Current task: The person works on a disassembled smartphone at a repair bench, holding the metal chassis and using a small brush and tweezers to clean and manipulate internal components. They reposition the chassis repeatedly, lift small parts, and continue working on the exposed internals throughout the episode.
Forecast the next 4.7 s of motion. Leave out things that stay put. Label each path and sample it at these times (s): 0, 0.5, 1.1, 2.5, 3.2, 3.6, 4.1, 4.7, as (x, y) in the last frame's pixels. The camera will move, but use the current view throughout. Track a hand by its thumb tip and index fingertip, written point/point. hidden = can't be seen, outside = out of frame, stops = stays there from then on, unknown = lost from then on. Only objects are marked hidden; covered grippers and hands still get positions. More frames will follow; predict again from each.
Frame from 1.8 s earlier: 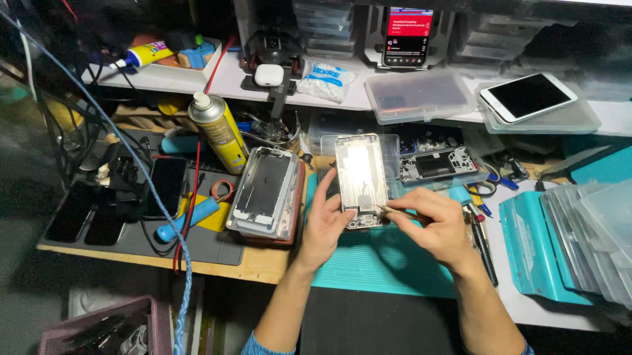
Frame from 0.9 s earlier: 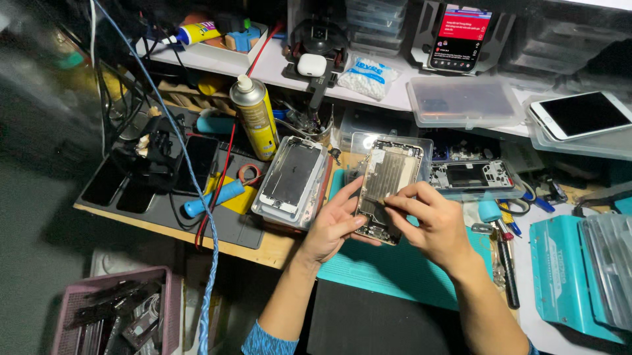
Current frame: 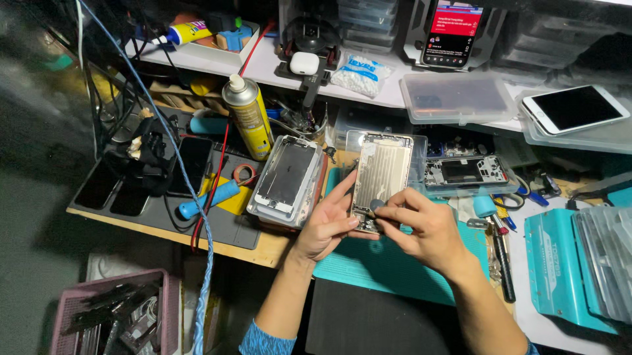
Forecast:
metal smartphone chassis: (381, 183) (382, 183) (384, 181) (401, 176) (396, 176) (398, 176) (396, 177) (405, 179)
small brass-handled screwdriver: (387, 219) (388, 219) (387, 214) (409, 213) (412, 209) (403, 206) (400, 208) (408, 211)
left hand: (357, 220)/(359, 170) (357, 220)/(359, 170) (364, 215)/(360, 169) (386, 210)/(381, 166) (377, 207)/(377, 164) (370, 200)/(374, 166) (370, 199)/(372, 166) (378, 198)/(382, 168)
right hand: (381, 223)/(378, 211) (381, 224)/(378, 211) (381, 220)/(378, 207) (399, 214)/(402, 206) (405, 210)/(406, 200) (395, 209)/(395, 197) (392, 210)/(392, 198) (402, 212)/(402, 204)

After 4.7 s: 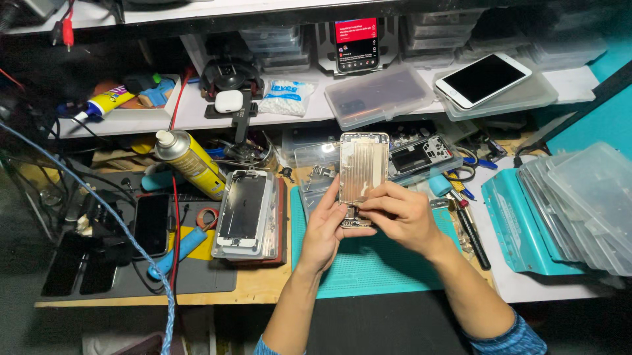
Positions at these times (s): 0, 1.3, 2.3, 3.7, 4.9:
metal smartphone chassis: (363, 179) (355, 178) (351, 222) (345, 237) (347, 240)
small brass-handled screwdriver: (371, 210) (380, 196) (373, 196) (373, 193) (364, 189)
left hand: (343, 205)/(341, 175) (335, 202)/(337, 178) (348, 247)/(336, 189) (340, 212)/(343, 203) (342, 212)/(342, 205)
right hand: (367, 213)/(364, 205) (370, 199)/(369, 188) (360, 201)/(365, 212) (356, 201)/(355, 189) (354, 201)/(351, 193)

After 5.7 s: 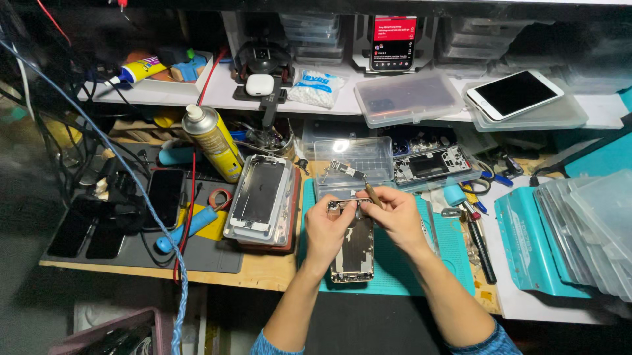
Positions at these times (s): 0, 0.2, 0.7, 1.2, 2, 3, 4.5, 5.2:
metal smartphone chassis: (353, 241) (353, 241) (349, 238) (346, 235) (347, 231) (348, 236) (353, 202) (277, 188)
small brass-handled screwdriver: (372, 193) (373, 193) (371, 198) (375, 199) (375, 197) (376, 191) (407, 176) (402, 177)
left hand: (354, 202)/(349, 209) (354, 203)/(349, 209) (348, 200)/(344, 209) (343, 198)/(339, 205) (344, 193)/(342, 194) (347, 196)/(344, 196) (330, 210)/(324, 183) (283, 197)/(284, 184)
right hand: (364, 206)/(360, 194) (364, 206)/(361, 195) (356, 210)/(356, 197) (358, 208)/(359, 200) (358, 204)/(360, 195) (364, 198)/(363, 191) (395, 184)/(390, 184) (394, 178)/(385, 179)

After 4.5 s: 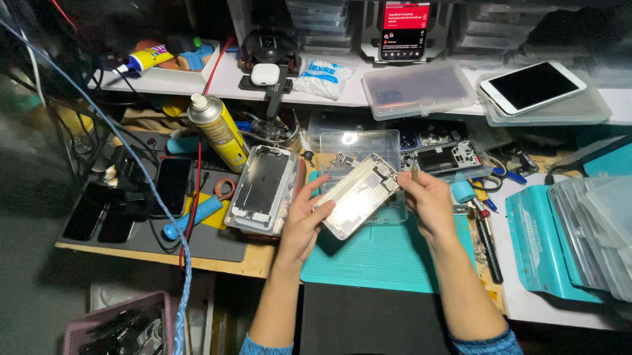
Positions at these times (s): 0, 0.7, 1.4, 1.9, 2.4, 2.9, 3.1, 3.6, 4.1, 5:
metal smartphone chassis: (357, 196) (282, 179) (283, 190) (300, 188) (317, 191) (323, 194) (325, 195) (327, 197) (344, 200) (351, 208)
small brass-handled screwdriver: (415, 172) (409, 172) (377, 192) (402, 182) (406, 178) (413, 174) (413, 175) (410, 175) (382, 180) (380, 178)
left hand: (334, 203)/(329, 176) (288, 189)/(288, 176) (291, 199)/(265, 171) (310, 200)/(284, 171) (329, 201)/(308, 169) (333, 204)/(333, 185) (335, 206)/(336, 188) (339, 208)/(341, 182) (360, 214)/(345, 183) (371, 222)/(333, 178)
right hand: (402, 179)/(397, 179) (400, 173)/(392, 174) (375, 198)/(375, 191) (386, 189)/(387, 186) (392, 188)/(389, 183) (396, 186)/(394, 174) (395, 189)/(394, 177) (394, 185)/(390, 177) (366, 187)/(367, 180) (363, 187)/(370, 187)

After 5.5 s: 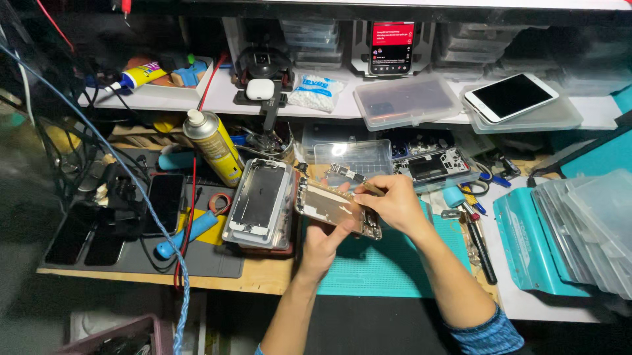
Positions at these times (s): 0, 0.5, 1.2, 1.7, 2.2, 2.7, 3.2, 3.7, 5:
metal smartphone chassis: (338, 209) (330, 205) (335, 206) (336, 205) (312, 195) (263, 192) (296, 188) (300, 187) (302, 194)
small brass-handled screwdriver: (373, 187) (372, 192) (370, 196) (370, 196) (382, 185) (368, 194) (393, 196) (382, 201) (395, 191)
small flex cable component with metal plate: hidden hidden hidden hidden hidden hidden (379, 197) (368, 205) (354, 213)
left hand: (352, 222)/(327, 180) (331, 215)/(325, 179) (342, 220)/(330, 180) (345, 219)/(332, 181) (310, 198)/(317, 178) (256, 195)/(272, 173) (289, 189)/(298, 170) (294, 188)/(303, 171) (299, 194)/(300, 173)
right hand: (358, 197)/(358, 191) (360, 200)/(357, 193) (362, 200)/(360, 193) (360, 199)/(361, 193) (366, 187)/(366, 184) (359, 200)/(361, 194) (386, 201)/(390, 199) (378, 205)/(378, 198) (384, 201)/(388, 194)

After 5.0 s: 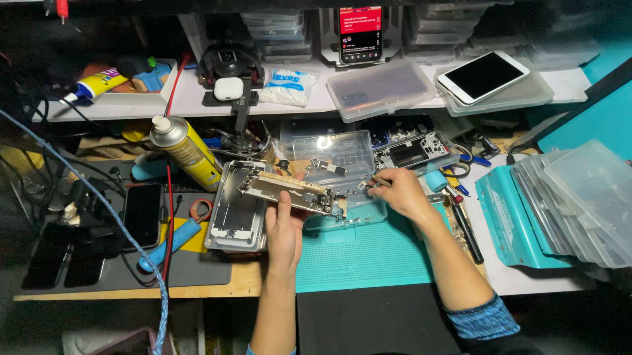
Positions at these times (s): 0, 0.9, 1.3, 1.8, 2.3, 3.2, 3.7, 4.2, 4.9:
metal smartphone chassis: (286, 192) (280, 195) (282, 195) (289, 198) (315, 200) (332, 196) (324, 194) (319, 189) (326, 192)
small brass-handled screwdriver: (380, 180) (366, 202) (369, 199) (363, 202) (385, 189) (369, 188) (363, 197) (377, 180) (362, 177)
left hand: (282, 193)/(282, 171) (274, 195)/(281, 176) (277, 195)/(283, 176) (293, 200)/(286, 177) (319, 205)/(323, 194) (340, 204)/(340, 192) (334, 202)/(334, 196) (335, 205)/(321, 178) (340, 209)/(329, 185)
right hand: (370, 191)/(373, 183) (369, 219)/(372, 208) (370, 208)/(367, 199) (368, 211)/(370, 204) (372, 197)/(375, 195) (354, 199)/(352, 191) (350, 201)/(347, 194) (367, 183)/(369, 178) (356, 180)/(359, 175)

